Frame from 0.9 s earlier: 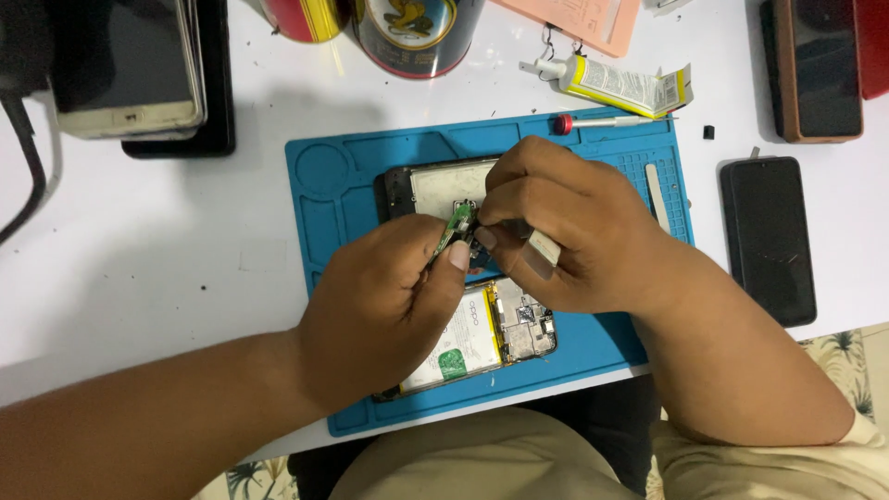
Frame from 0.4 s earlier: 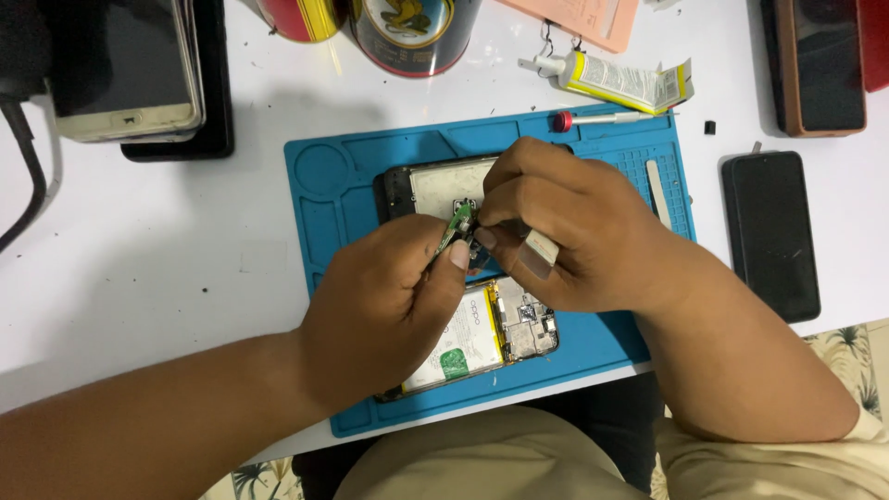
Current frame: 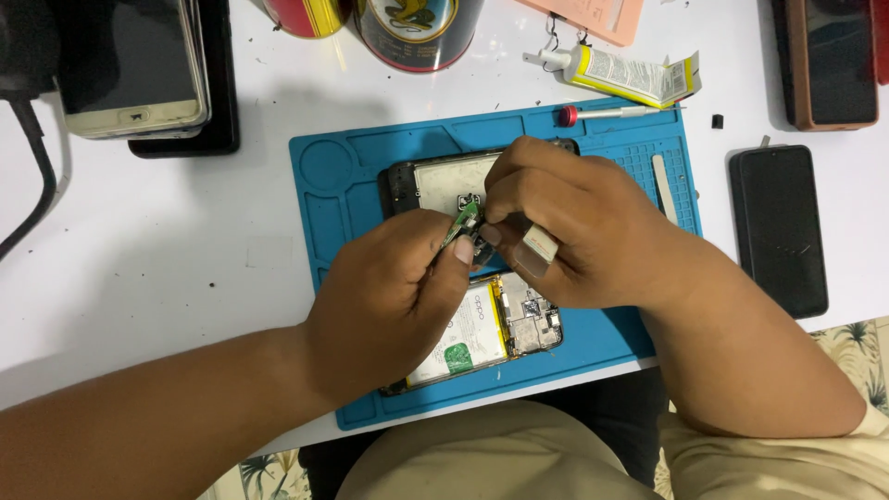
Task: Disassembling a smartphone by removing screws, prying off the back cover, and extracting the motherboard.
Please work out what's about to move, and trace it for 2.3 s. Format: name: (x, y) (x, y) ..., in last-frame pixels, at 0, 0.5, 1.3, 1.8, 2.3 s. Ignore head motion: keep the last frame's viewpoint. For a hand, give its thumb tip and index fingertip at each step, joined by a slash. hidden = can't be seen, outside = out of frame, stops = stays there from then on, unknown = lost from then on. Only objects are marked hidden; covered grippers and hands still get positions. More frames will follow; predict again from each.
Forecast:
flat metal pry tool: (535, 249) (536, 249) (542, 242) (532, 249) (661, 223)
left hand: (461, 248)/(426, 283) (456, 243)/(426, 281) (453, 237)/(425, 278) (457, 241)/(435, 280) (451, 233)/(419, 278)
right hand: (499, 220)/(499, 226) (498, 218)/(500, 220) (496, 214)/(493, 222) (493, 227)/(488, 224) (572, 188)/(519, 180)

